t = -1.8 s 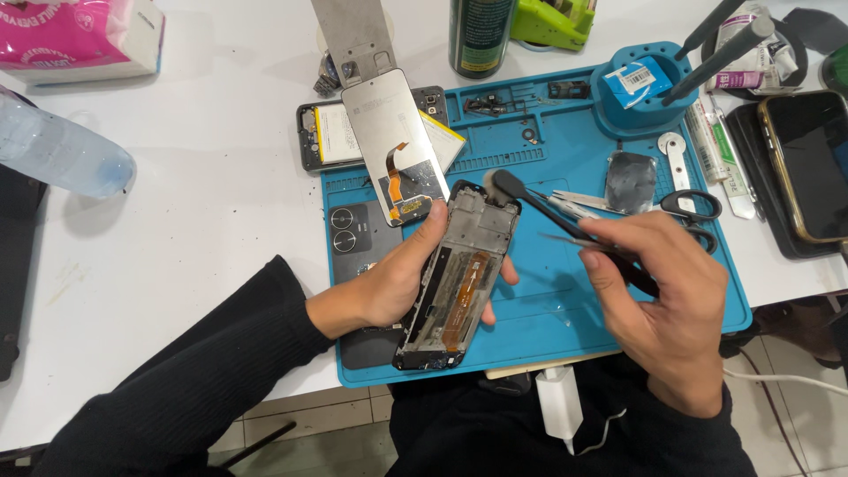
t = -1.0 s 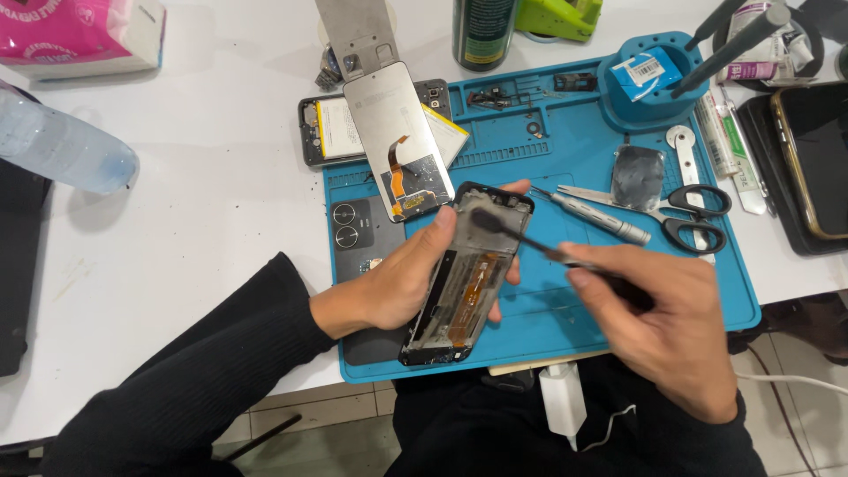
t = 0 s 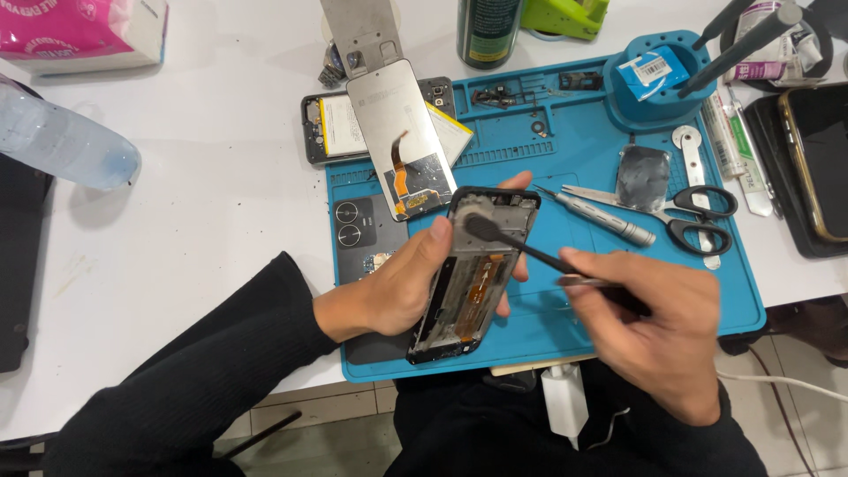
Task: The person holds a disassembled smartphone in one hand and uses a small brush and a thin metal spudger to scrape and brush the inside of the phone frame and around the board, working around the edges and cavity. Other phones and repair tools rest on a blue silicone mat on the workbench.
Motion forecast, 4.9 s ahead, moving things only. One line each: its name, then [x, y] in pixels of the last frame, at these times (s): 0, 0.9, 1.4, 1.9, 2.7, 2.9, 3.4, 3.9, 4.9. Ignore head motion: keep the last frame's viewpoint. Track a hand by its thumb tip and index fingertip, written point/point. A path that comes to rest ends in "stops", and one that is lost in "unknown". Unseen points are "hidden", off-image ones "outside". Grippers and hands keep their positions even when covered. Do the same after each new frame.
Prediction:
small black brush: [556, 264] [570, 277] [585, 269] [569, 266] [575, 258] [566, 266] [555, 271] [575, 262] [543, 254]
thin metal spudger: [607, 284] [616, 318] [633, 312] [625, 303] [632, 292] [617, 297] [609, 302] [632, 295] [592, 286]
left hand: [431, 219]/[522, 180] [449, 255]/[540, 214] [449, 244]/[541, 195] [445, 248]/[530, 178] [443, 237]/[534, 182] [445, 233]/[534, 183] [436, 225]/[529, 201] [437, 216]/[521, 174] [446, 227]/[513, 198]
right hand: [574, 268]/[574, 243] [584, 293]/[599, 271] [593, 281]/[612, 265] [575, 279]/[592, 260] [576, 271]/[594, 253] [571, 274]/[589, 256] [564, 280]/[578, 258] [575, 273]/[593, 252] [550, 275]/[564, 252]

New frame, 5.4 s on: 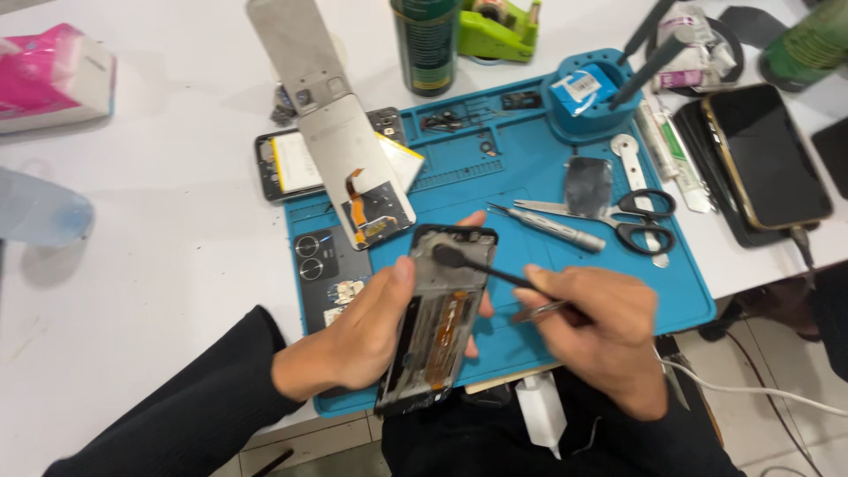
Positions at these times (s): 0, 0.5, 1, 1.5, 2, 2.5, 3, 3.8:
disassembled phone frame with orange flex cable: [436, 318] [431, 304] [429, 299] [424, 293] [425, 296] [413, 279] [425, 295] [401, 273]
small black brush: [513, 280] [558, 256] [549, 257] [540, 252] [526, 269] [531, 280] [508, 293] [549, 226]
thin metal spudger: [556, 305] [605, 281] [596, 279] [590, 276] [579, 289] [578, 295] [556, 306] [574, 247]
left hand: [403, 255]/[479, 232] [376, 241]/[471, 202] [373, 236]/[476, 253] [370, 233]/[471, 250] [365, 237]/[466, 245] [349, 240]/[449, 203] [373, 253]/[476, 233] [322, 204]/[456, 197]
right hand: [517, 293]/[530, 272] [566, 259]/[574, 248] [556, 259]/[566, 253] [547, 254]/[561, 252] [536, 270]/[553, 267] [534, 281]/[548, 270] [518, 291]/[533, 279] [559, 242]/[570, 236]

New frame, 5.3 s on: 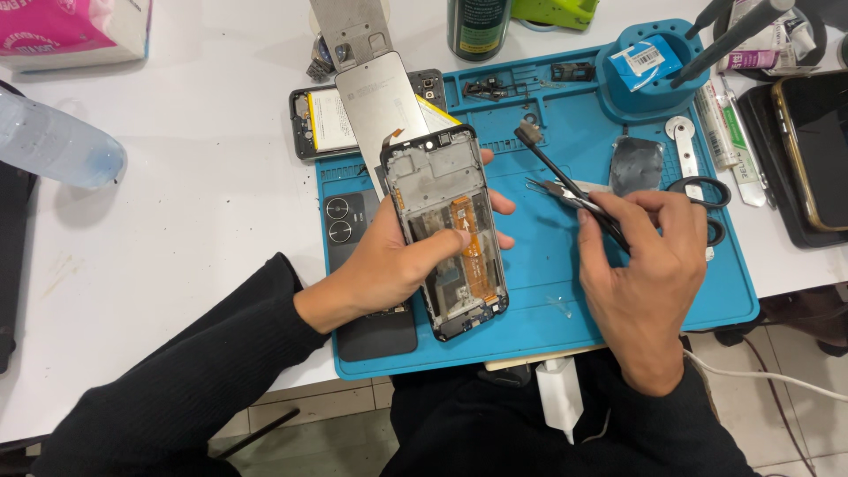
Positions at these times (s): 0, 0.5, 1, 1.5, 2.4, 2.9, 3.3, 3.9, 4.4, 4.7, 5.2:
disassembled phone frame with orange flex cable: [445, 232] [457, 234] [449, 239] [447, 253] [443, 248] [444, 255] [443, 255] [445, 253] stops
small black brush: [578, 192] [546, 212] stops
thin metal spudger: [607, 216] [560, 288] [553, 288] [555, 311] [547, 319] [560, 304] [566, 302] [634, 360] [604, 353] [577, 347] [578, 342]
left hand: [462, 235]/[487, 155] [476, 260]/[493, 168] [487, 289]/[505, 185] [491, 333]/[512, 212] [493, 313]/[504, 224] [494, 317]/[504, 235] [492, 322]/[503, 236] [491, 312]/[500, 226] [496, 313]/[507, 217] [497, 312]/[502, 226] [498, 315]/[503, 228]
right hand: [585, 213]/[596, 196] [515, 283]/[533, 255] [519, 266]/[525, 254] [519, 282]/[522, 270] [505, 280]/[516, 263] [513, 269]/[530, 263] [518, 270]/[535, 266] [607, 285]/[584, 275] [548, 329]/[545, 285] [521, 295]/[531, 283] [525, 298]/[532, 282]

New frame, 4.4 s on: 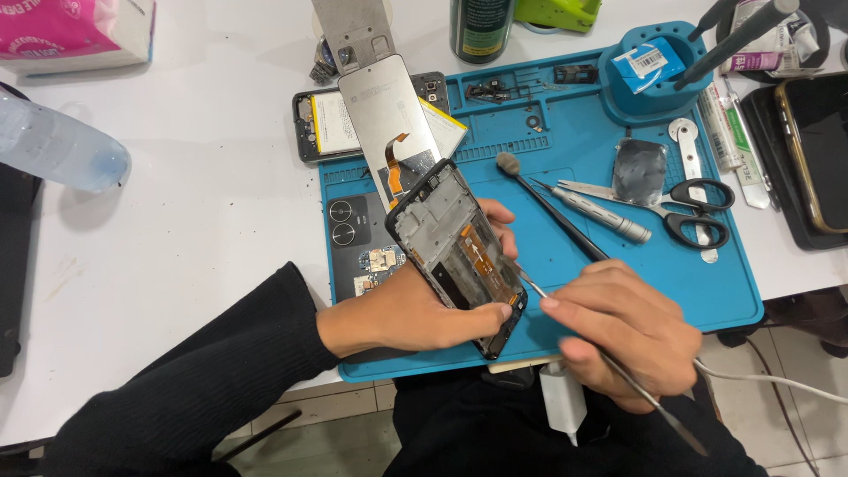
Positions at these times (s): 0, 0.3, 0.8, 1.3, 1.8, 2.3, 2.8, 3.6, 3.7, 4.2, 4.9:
thin metal spudger: [610, 358] [582, 350] [582, 346] [560, 338] [561, 343] [563, 346] [563, 351] [565, 345] [571, 345] [559, 345] [560, 345]
left hand: [500, 316]/[511, 220] [501, 315]/[506, 229] [502, 318]/[507, 232] [500, 318]/[507, 232] [496, 324]/[525, 238] [502, 336]/[526, 255] [503, 329]/[524, 241] [503, 330]/[518, 245] [503, 329]/[518, 244] [487, 325]/[518, 256] [485, 323]/[518, 263]
right hand: [553, 333]/[550, 289] [525, 298]/[535, 286] [529, 301]/[537, 285] [511, 290]/[527, 265] [516, 290]/[524, 271] [521, 286]/[530, 271] [516, 291]/[527, 274] [520, 283]/[531, 267] [522, 284]/[532, 269] [514, 291]/[522, 273] [516, 295]/[523, 277]

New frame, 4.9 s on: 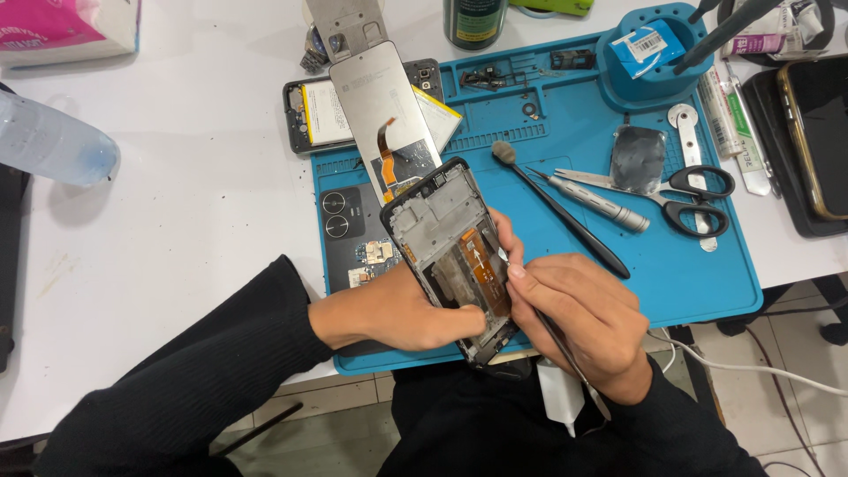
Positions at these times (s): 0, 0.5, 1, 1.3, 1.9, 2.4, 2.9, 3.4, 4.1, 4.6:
disassembled phone frame with orange flex cable: [453, 257] [455, 262] [447, 258] [448, 260] [442, 258] [445, 257] [440, 241] [413, 213] [421, 225] [423, 224]
thin metal spudger: [555, 335] [555, 336] [557, 336] [565, 341] [571, 347] [569, 346] [565, 343] [578, 337] [564, 332] [560, 335]
left hand: [480, 314]/[512, 253] [484, 319]/[514, 266] [478, 315]/[504, 258] [475, 317]/[510, 259] [473, 318]/[512, 260] [476, 314]/[512, 254] [474, 294]/[508, 231] [438, 272]/[484, 199] [432, 273]/[486, 223] [431, 274]/[488, 225]
right hand: [511, 285]/[518, 267] [508, 283]/[515, 271] [509, 290]/[511, 272] [516, 296]/[520, 276] [515, 310]/[518, 287] [513, 304]/[519, 285] [515, 294]/[524, 282] [514, 319]/[514, 304] [511, 334]/[491, 309] [507, 332]/[489, 311]

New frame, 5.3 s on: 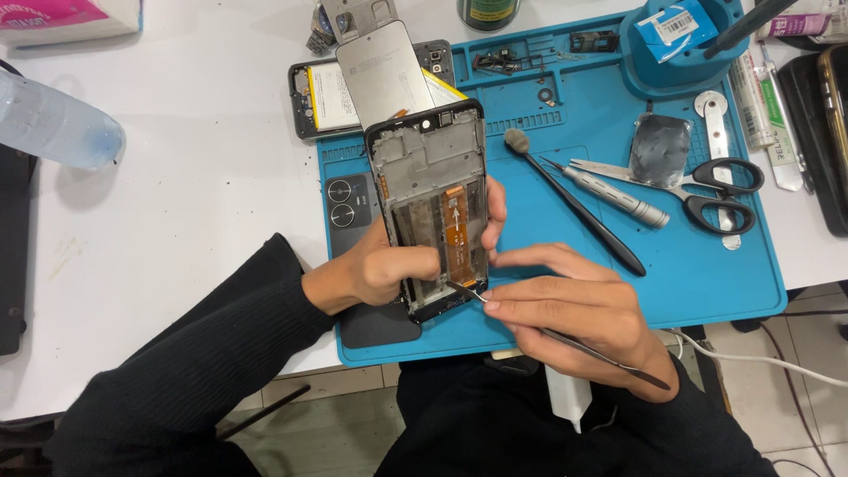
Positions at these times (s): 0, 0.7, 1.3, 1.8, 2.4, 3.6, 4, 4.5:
disassembled phone frame with orange flex cable: [429, 211] [436, 215] [436, 217] [437, 217] [442, 221] stops
thin metal spudger: [560, 338] [567, 339] [570, 340] [573, 341] [575, 341] [590, 347] [595, 348] [581, 346]
left hand: [437, 265]/[496, 217] [443, 265]/[501, 216] [439, 268]/[502, 218] [436, 268]/[503, 222] [440, 271]/[506, 226] stops
right hand: [511, 326]/[490, 300] [513, 324]/[495, 305] [516, 328]/[498, 309] [520, 326]/[502, 307] [519, 327]/[501, 308] [531, 332]/[512, 319] [531, 331]/[514, 318] [529, 340]/[509, 323]

